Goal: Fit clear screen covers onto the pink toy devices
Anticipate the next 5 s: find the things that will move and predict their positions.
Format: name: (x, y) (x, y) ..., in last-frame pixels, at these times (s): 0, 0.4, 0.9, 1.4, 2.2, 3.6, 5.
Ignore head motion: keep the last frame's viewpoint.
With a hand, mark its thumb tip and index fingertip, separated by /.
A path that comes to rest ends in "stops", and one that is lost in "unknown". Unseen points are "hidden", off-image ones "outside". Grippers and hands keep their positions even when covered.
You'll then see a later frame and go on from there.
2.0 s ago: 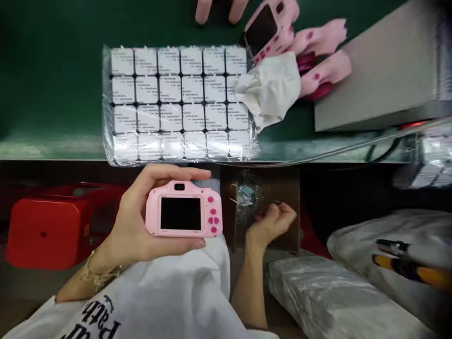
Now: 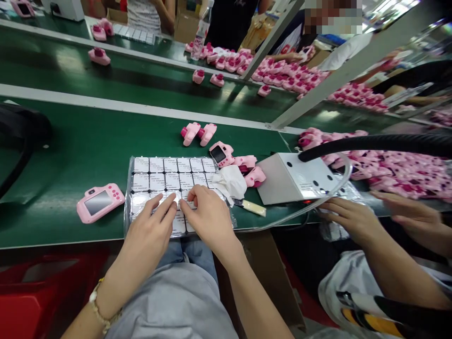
clear screen cover with black border: hidden hidden hidden (211, 209) (250, 280) (213, 283) (224, 294)
left hand: (168, 218)/(178, 203) (168, 215)/(176, 204) (170, 215)/(177, 207) (210, 214)/(203, 196) (261, 297)/(257, 267) (217, 293)/(208, 263) (232, 335)/(212, 270)
right hand: (185, 200)/(189, 202) (185, 199)/(187, 203) (188, 196)/(185, 194) (223, 219)/(217, 226) (262, 277)/(245, 285) (252, 253)/(247, 255) (249, 338)/(216, 261)

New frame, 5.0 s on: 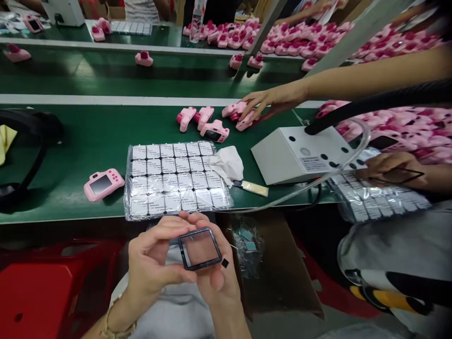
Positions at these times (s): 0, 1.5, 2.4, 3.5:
pink toy camera: (104, 185) (312, 281) (275, 288) (186, 262)
clear screen cover with black border: (200, 249) (350, 315) outside (186, 263)
left hand: (202, 276)/(190, 230) (309, 301)/(307, 267) (276, 318)/(279, 254) (191, 281)/(189, 240)
right hand: (216, 280)/(200, 226) (376, 325)/(348, 304) outside/(346, 307) (174, 277)/(180, 253)

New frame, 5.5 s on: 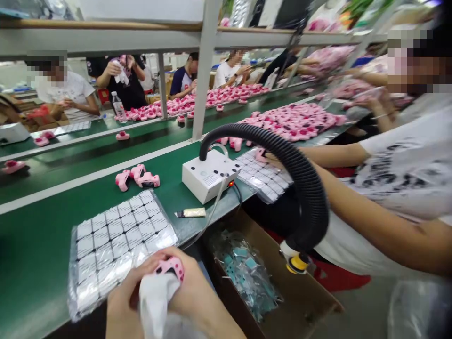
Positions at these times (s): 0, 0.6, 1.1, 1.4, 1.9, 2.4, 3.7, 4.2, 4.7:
pink toy camera: (169, 270) (114, 275) (126, 222) (152, 171) (182, 147) (183, 147) hidden hidden hidden
clear screen cover with black border: hidden (117, 277) (127, 222) (151, 172) hidden hidden hidden hidden hidden
white wiping cloth: (157, 301) (200, 260) (187, 228) (176, 222) (174, 221) (173, 223) (177, 226) stops
pink toy camera: (148, 181) (148, 181) (148, 181) (148, 181) (148, 181) (151, 177) (186, 159) (198, 153) (195, 154)
pink toy camera: (138, 172) (138, 172) (138, 172) hidden hidden hidden (184, 147) (194, 144) (188, 147)
pink toy camera: (123, 179) (123, 179) (123, 179) (123, 179) (123, 179) (123, 179) hidden (164, 155) (161, 160)
left hand: (165, 282)/(154, 267) (146, 296)/(109, 244) (136, 234)/(121, 210) (155, 182)/(149, 164) (184, 150)/(186, 141) (150, 183)/(161, 173) (187, 167)/(190, 147) (194, 160)/(198, 142) (169, 164)/(168, 156)
right hand: (149, 295)/(151, 263) (184, 252)/(184, 250) (181, 225)/(179, 215) (180, 219)/(175, 213) (176, 222)/(174, 219) (177, 222)/(174, 218) (178, 225)/(176, 216) unknown

